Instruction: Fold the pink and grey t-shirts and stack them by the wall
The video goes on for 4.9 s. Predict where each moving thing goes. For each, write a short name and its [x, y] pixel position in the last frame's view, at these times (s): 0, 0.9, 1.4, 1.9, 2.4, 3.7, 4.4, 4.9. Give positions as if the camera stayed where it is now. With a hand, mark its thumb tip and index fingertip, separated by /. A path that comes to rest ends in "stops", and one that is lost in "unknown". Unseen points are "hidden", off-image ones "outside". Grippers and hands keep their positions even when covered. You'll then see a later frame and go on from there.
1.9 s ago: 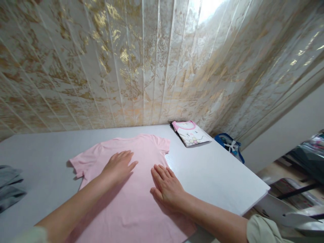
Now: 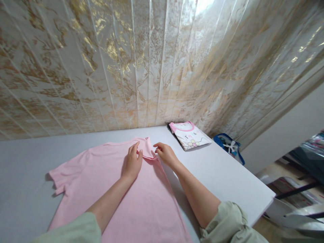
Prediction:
pink t-shirt: [124, 189] [121, 186] [120, 184] [120, 183] [120, 185] [124, 190] stops
left hand: [140, 151]/[140, 143] [142, 154]/[143, 149] [146, 152]/[148, 149] [143, 153]/[144, 149] [140, 152]/[142, 149] [140, 155]/[144, 150] [154, 162]/[156, 161] [153, 160]/[155, 162]
right hand: [158, 151]/[152, 148] [148, 159]/[145, 150] [147, 138]/[151, 135] [150, 134]/[149, 133] [143, 150]/[145, 142] [160, 162]/[158, 161] stops

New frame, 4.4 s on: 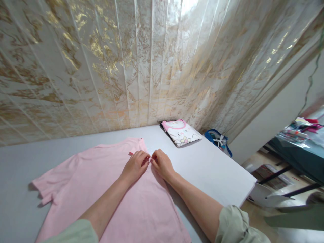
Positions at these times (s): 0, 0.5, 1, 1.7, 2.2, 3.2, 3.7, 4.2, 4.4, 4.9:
left hand: [148, 161]/[150, 160] [146, 159]/[149, 161] [149, 159]/[149, 161] [149, 159]/[148, 161] [148, 161]/[148, 161] [133, 153]/[132, 149] [133, 153]/[132, 149] [134, 152]/[132, 152] [138, 145]/[139, 146] [139, 143]/[143, 142]

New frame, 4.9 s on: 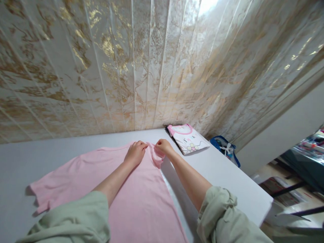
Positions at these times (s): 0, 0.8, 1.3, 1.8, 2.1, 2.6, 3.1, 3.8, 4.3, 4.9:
right hand: [156, 146]/[158, 147] [167, 149]/[164, 146] [166, 150]/[163, 150] [169, 147]/[167, 146] [165, 149]/[165, 149] [160, 149]/[162, 149] [149, 150]/[148, 153] [145, 160]/[142, 159] [155, 163]/[156, 161] [159, 163]/[155, 161]

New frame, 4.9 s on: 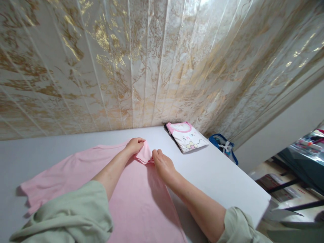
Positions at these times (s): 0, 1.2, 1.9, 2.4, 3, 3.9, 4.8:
left hand: [143, 145]/[147, 142] [144, 144]/[147, 140] [149, 151]/[150, 150] [138, 153]/[137, 149] [134, 152]/[140, 148] [144, 151]/[146, 143] [116, 164]/[115, 154]
right hand: [157, 161]/[154, 159] [157, 167]/[152, 167] [158, 164]/[153, 168] [158, 167]/[154, 164] [156, 167]/[152, 168] [153, 167]/[149, 156] [147, 172]/[151, 157]

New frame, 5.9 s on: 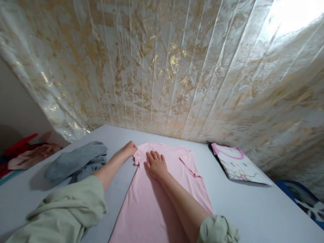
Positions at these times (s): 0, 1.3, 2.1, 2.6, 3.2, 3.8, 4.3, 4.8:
pink t-shirt: [162, 188] [165, 186] [165, 184] [164, 183] [164, 185] [161, 180] [163, 184] [163, 184]
left hand: [139, 147]/[136, 147] [148, 161]/[150, 157] [151, 149]/[155, 148] [145, 150]/[147, 149] [138, 164]/[142, 166] [154, 151]/[155, 148] [155, 152]/[154, 145] [161, 154]/[155, 146]
right hand: [146, 161]/[148, 152] [160, 153]/[159, 147] [159, 154]/[156, 155] [160, 155]/[156, 154] [159, 156]/[156, 155] [158, 154]/[157, 153] [184, 151]/[186, 149] [182, 155]/[189, 150]

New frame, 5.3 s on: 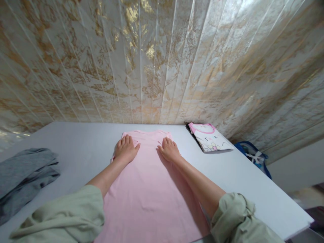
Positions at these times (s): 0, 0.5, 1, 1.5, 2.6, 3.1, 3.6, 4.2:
left hand: [139, 144]/[130, 137] [142, 152]/[136, 143] [148, 166]/[148, 155] [134, 205]/[137, 183] [148, 195]/[151, 185] [168, 153]/[166, 144] [168, 146]/[171, 148] [171, 143]/[173, 149]
right hand: [159, 145]/[165, 137] [159, 148]/[164, 139] [150, 174]/[151, 159] [180, 195]/[180, 174] [205, 191]/[198, 182] [183, 152]/[182, 152] [177, 152]/[179, 153] [170, 146]/[170, 146]

